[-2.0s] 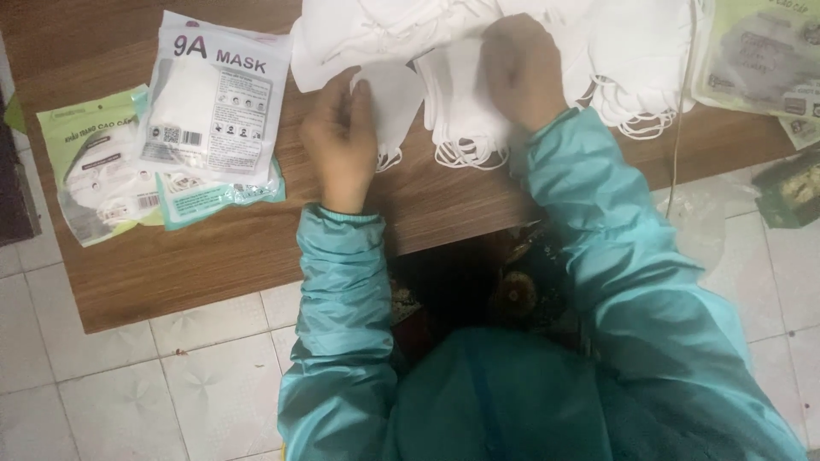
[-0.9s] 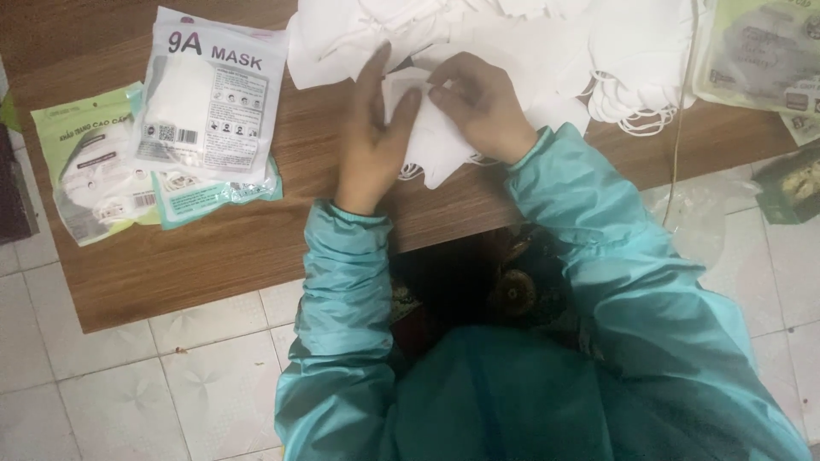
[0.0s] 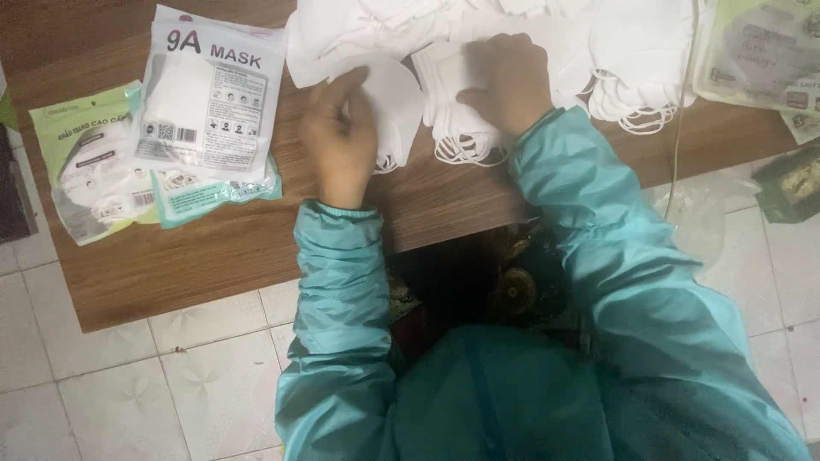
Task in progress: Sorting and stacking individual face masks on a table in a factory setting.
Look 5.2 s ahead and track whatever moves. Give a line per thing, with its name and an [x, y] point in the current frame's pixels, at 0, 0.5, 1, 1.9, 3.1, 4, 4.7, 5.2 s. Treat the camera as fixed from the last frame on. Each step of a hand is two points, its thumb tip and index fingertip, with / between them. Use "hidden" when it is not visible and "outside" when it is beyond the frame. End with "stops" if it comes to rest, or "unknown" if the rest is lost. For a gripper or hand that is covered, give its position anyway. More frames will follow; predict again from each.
stack of white face masks: [391, 113] [393, 113] [393, 112] [399, 113] [399, 116] [413, 128] [400, 118] [397, 116]
white face mask: [468, 92] [468, 92] [470, 92] [441, 141] [405, 119] hidden hidden hidden
white face mask: hidden hidden hidden hidden [463, 93] [449, 132] [405, 118] [401, 116]
left hand: [359, 96]/[364, 70] [367, 96]/[368, 71] [372, 99]/[372, 73] [419, 113]/[408, 86] [374, 99]/[380, 80] [408, 94]/[411, 88] [377, 89]/[374, 76] [370, 86]/[364, 74]
right hand: [464, 95]/[468, 49] [465, 86]/[466, 61] [469, 75]/[472, 62] [439, 99]/[437, 89] [468, 92]/[465, 54] [450, 99]/[447, 82] [466, 76]/[467, 56] [469, 94]/[470, 51]

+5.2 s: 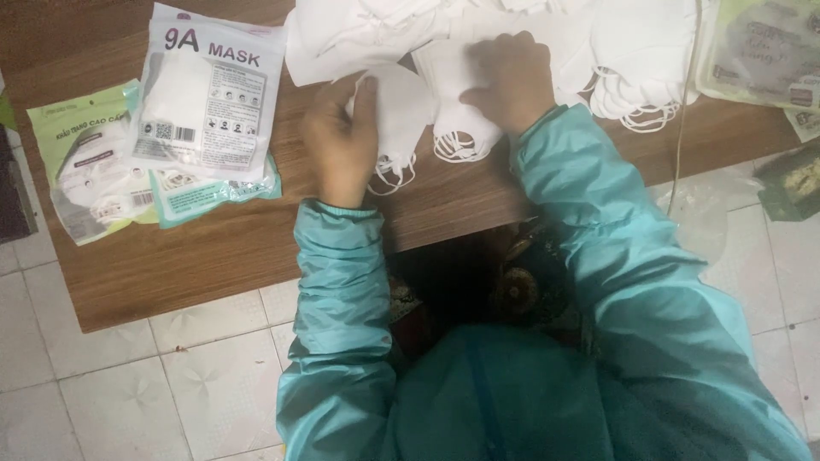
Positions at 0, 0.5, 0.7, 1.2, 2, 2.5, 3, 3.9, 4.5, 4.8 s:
stack of white face masks: [397, 115] [391, 115] [391, 115] [410, 128] [426, 132] [408, 119] [392, 110] [394, 109] [389, 109] [400, 122]
white face mask: [461, 92] [464, 96] [459, 128] [444, 132] [438, 132] [411, 120] hidden hidden hidden hidden
white face mask: hidden hidden hidden hidden hidden hidden [458, 84] [458, 84] [461, 92] [429, 123]
left hand: [370, 86]/[364, 73] [369, 87]/[362, 74] [373, 88]/[371, 74] [396, 95]/[401, 90] [398, 94]/[401, 83] [373, 84]/[375, 78] [358, 81]/[361, 82] [365, 83]/[364, 74] [364, 82]/[366, 79] [380, 89]/[386, 82]
right hand: [469, 94]/[470, 50] [476, 65]/[477, 53] [466, 85]/[463, 71] [449, 94]/[447, 82] [442, 98]/[436, 92] [450, 79]/[450, 72] [467, 94]/[475, 40] [466, 89]/[473, 33] [485, 53]/[482, 46] [448, 84]/[444, 72]

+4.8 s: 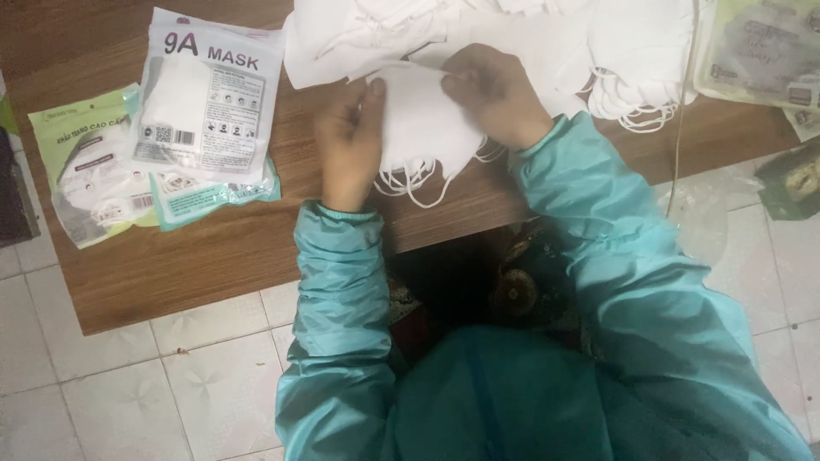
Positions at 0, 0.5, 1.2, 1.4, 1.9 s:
stack of white face masks: [400, 122] [413, 124] [392, 103] stops
white face mask: [429, 123] [423, 126] [396, 103] stops
left hand: [380, 89]/[386, 82] [391, 92]/[394, 87] [352, 79]/[353, 70] stops
right hand: [448, 84]/[444, 72] [437, 86]/[434, 78] [460, 95]/[461, 33] stops

